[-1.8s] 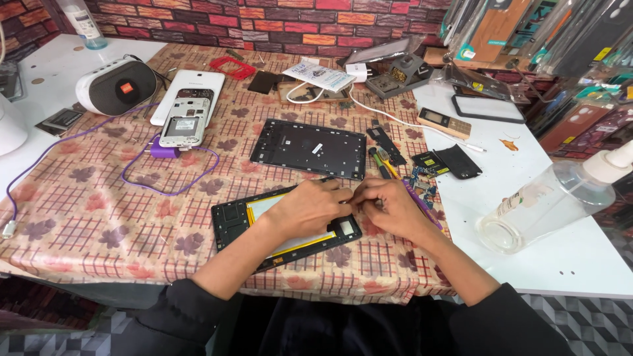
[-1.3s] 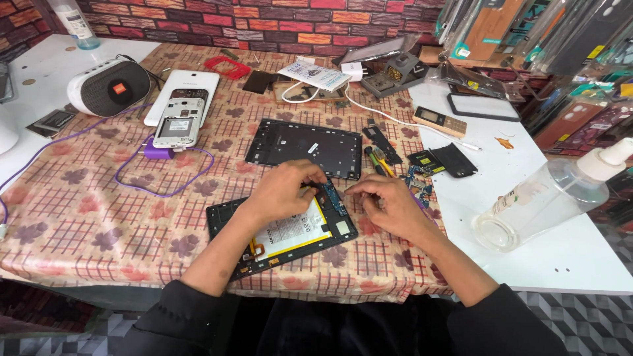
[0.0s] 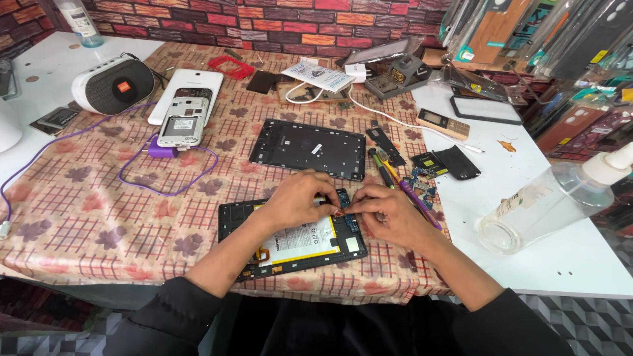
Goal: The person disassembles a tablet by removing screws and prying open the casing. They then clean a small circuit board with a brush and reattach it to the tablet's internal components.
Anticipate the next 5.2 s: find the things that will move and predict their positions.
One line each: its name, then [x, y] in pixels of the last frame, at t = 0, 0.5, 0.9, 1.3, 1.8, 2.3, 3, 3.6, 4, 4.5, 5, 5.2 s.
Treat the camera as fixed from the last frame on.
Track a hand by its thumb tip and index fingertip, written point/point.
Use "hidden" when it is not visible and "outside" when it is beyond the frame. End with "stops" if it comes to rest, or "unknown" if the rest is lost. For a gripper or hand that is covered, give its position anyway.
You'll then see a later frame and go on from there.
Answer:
left hand: [335, 215]/[333, 208] [335, 211]/[341, 206] [333, 211]/[338, 207] [330, 213]/[335, 206] [330, 210]/[335, 206] [319, 175]/[325, 171] [321, 209]/[343, 212] [326, 212]/[340, 212] [330, 219]/[339, 215] [338, 217]/[345, 195] [326, 194]/[329, 193] [328, 196]/[330, 194]
right hand: [367, 214]/[348, 211] [369, 218]/[350, 214] [369, 216]/[357, 215] [364, 222]/[349, 212] [369, 227]/[351, 218] [392, 196]/[363, 186] [376, 215]/[350, 214] [374, 214]/[353, 217] [376, 225]/[354, 225] [360, 240]/[360, 212] [357, 235]/[364, 214] [358, 233]/[365, 218]

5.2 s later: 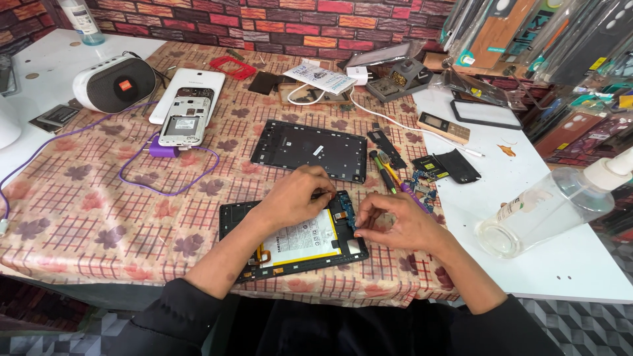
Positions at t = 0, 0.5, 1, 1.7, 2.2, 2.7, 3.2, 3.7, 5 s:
left hand: [328, 198]/[330, 196] [330, 198]/[332, 196] [331, 200]/[336, 196] [333, 210]/[339, 193] [342, 223]/[338, 198] [344, 224]/[340, 198] [341, 223]/[341, 199] [343, 222]/[339, 199] [344, 224]/[354, 188]

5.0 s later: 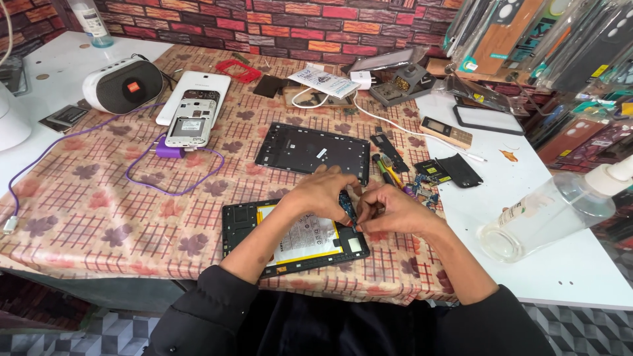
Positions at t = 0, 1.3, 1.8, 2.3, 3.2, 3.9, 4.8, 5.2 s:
opened tablet with exposed battery: [295, 235] [295, 235] [295, 235] [295, 235] [295, 235] [298, 244] stops
small blue circuit board: [347, 207] [346, 211] [350, 211] [349, 210] [351, 214] [357, 225] [359, 228] [361, 232]
left hand: [346, 227]/[356, 191] [343, 238]/[349, 201] [345, 236]/[349, 207] [346, 234]/[349, 206] [330, 190]/[335, 186] [341, 217]/[345, 206] [346, 231]/[354, 212] [347, 234]/[354, 218]
right hand: [364, 230]/[366, 225] [361, 232]/[365, 225] [364, 228]/[368, 225] [362, 227]/[368, 225] [354, 206]/[349, 199] [359, 226]/[362, 221] [364, 261]/[363, 250] [367, 263]/[371, 259]

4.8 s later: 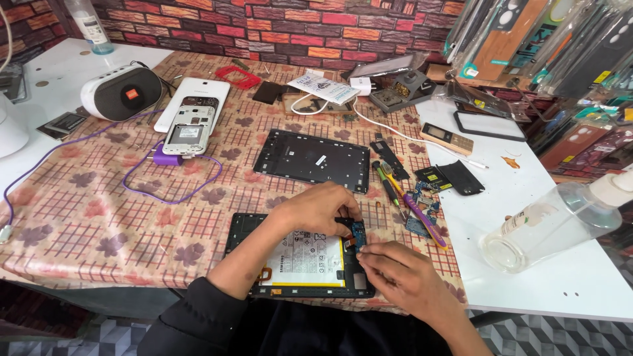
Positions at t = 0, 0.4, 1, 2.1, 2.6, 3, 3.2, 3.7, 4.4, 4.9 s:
small blue circuit board: [359, 235] [361, 240] [360, 242] [362, 242] [361, 247] [360, 239] [364, 240] [374, 239] [364, 238] [369, 240]
left hand: [346, 238]/[354, 219] [347, 241]/[354, 225] [349, 246]/[348, 223] [346, 249]/[345, 241] [347, 249]/[346, 241] [345, 248]/[346, 240] [344, 243]/[347, 235] [347, 220]/[354, 216] [347, 221]/[354, 216] [350, 223]/[361, 218]
right hand: [365, 269]/[363, 258] [367, 271]/[372, 268] [366, 271]/[370, 269] [366, 269]/[367, 245] [373, 279]/[374, 261] [363, 264]/[367, 246] [375, 260]/[375, 243] [388, 264]/[391, 249] [370, 274]/[366, 256] [388, 261]/[388, 246]

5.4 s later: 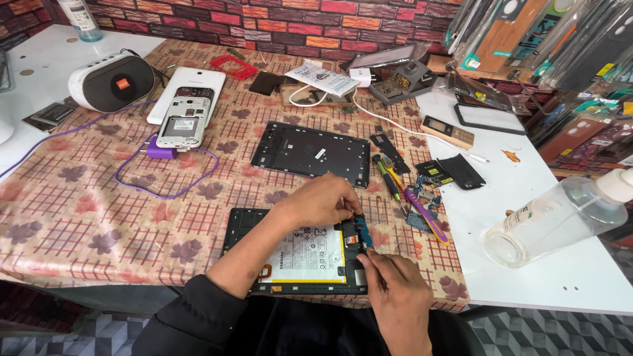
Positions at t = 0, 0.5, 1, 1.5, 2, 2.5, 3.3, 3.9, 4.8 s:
small blue circuit board: [364, 233] [365, 233] [365, 211] [368, 216] [365, 226] [364, 229] [370, 219] [364, 237] [359, 233]
left hand: [349, 215]/[358, 212] [352, 222]/[361, 216] [349, 222]/[356, 216] [347, 220]/[357, 213] [344, 206]/[352, 204] [353, 208]/[357, 205] [349, 243]/[353, 233] [342, 245]/[348, 236] [352, 234]/[341, 228]
right hand: [364, 261]/[373, 252] [368, 256]/[377, 247] [375, 189]/[371, 183] [373, 192]/[362, 192] [377, 208]/[354, 187] [372, 214]/[358, 177] [376, 205]/[376, 182] [365, 216]/[357, 200] [363, 216]/[354, 195]

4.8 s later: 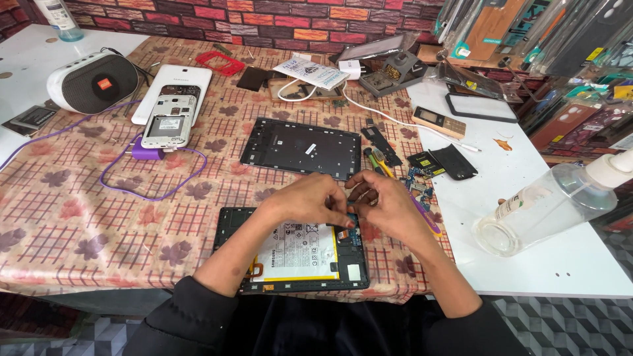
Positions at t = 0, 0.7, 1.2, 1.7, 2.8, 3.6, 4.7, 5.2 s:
left hand: [347, 229]/[336, 223] [344, 225]/[346, 191] [343, 230]/[345, 209] [346, 229]/[344, 211] [346, 210]/[346, 205] [347, 207]/[352, 190] [348, 206]/[360, 187] [347, 207]/[354, 192]
right hand: [357, 210]/[348, 190] [357, 210]/[350, 187] [376, 256]/[376, 239] [330, 295]/[360, 257] [323, 290]/[353, 243] [323, 289]/[355, 245] [323, 289]/[355, 250] [326, 285]/[356, 255]

